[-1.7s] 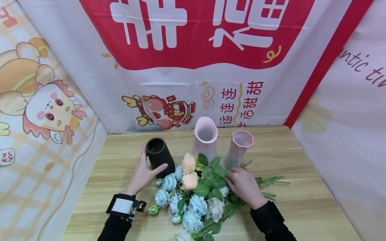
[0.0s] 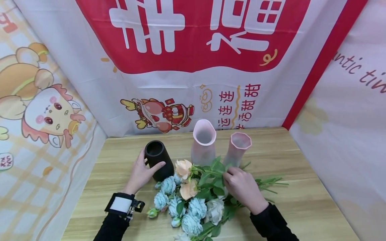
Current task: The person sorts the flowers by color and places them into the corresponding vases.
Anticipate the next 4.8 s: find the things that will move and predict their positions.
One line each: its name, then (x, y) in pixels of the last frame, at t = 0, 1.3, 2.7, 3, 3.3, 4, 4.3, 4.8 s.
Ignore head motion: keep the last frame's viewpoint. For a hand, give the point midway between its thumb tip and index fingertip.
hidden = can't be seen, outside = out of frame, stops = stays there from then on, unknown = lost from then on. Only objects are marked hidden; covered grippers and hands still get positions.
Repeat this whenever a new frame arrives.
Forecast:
peach rose with leafy stem: (183, 169) (188, 161) (183, 170) (181, 173) (181, 174) (182, 169) (181, 174) (180, 173)

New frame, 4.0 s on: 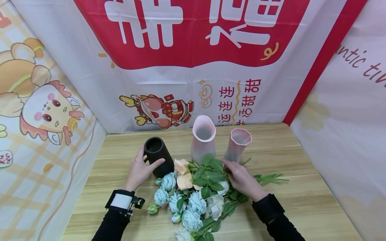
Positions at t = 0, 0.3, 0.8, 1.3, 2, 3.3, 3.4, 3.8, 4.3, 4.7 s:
peach rose with leafy stem: (182, 166) (181, 171) (179, 169) (180, 166) (177, 159) (203, 107) (207, 104) (224, 97) (289, 98) (288, 97)
right hand: (221, 167) (223, 168) (223, 170) (226, 161) (224, 162) (237, 149) stops

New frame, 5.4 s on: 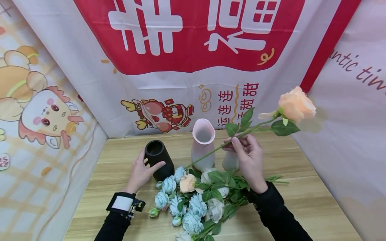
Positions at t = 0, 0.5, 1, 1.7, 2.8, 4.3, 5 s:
peach rose with leafy stem: (296, 105) (288, 108) (277, 109) (255, 104) (206, 107) (155, 109) (166, 113)
right hand: (229, 139) (221, 132) (212, 127) (197, 128) (168, 137) (149, 143) (160, 147)

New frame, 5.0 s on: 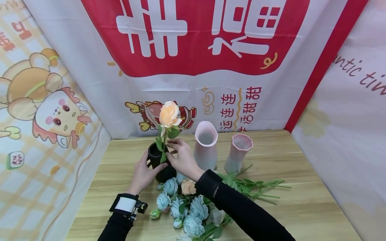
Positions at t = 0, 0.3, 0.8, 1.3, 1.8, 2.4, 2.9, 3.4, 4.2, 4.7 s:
peach rose with leafy stem: (170, 114) (167, 105) stops
peach rose with leafy stem: (189, 187) (189, 187) (189, 187) (189, 187) (189, 187) (189, 187) (189, 187) (188, 188) (186, 180) (183, 161)
right hand: (163, 148) (170, 153) (179, 153) (184, 166) (201, 178) (234, 189) (233, 189) (231, 189) (228, 178) (226, 170)

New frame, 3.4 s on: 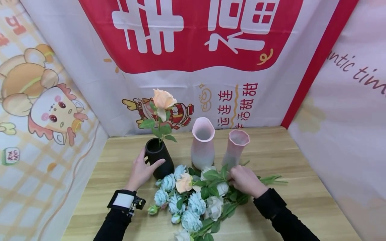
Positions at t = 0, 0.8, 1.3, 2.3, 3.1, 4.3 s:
peach rose with leafy stem: (185, 183) (183, 175) (179, 155) (197, 108) (234, 77) (270, 86)
right hand: (228, 184) (224, 173) (223, 165) (224, 151) (225, 140) (216, 129)

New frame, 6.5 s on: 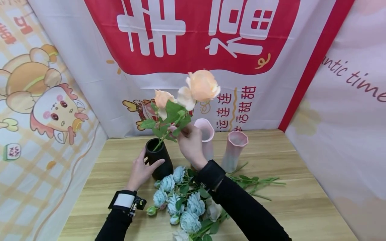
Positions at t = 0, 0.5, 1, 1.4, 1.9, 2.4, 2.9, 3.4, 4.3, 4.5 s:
peach rose with leafy stem: (203, 86) (181, 93) (172, 100) (155, 100) (142, 126) stops
left hand: (155, 151) (155, 151) (155, 151) (155, 151) (155, 151) (155, 151) (155, 151) (154, 149) (173, 159) (178, 151)
right hand: (169, 127) (158, 133) (156, 137) (152, 139) (162, 147) (181, 158) (203, 160) (220, 169) (228, 174) (229, 178)

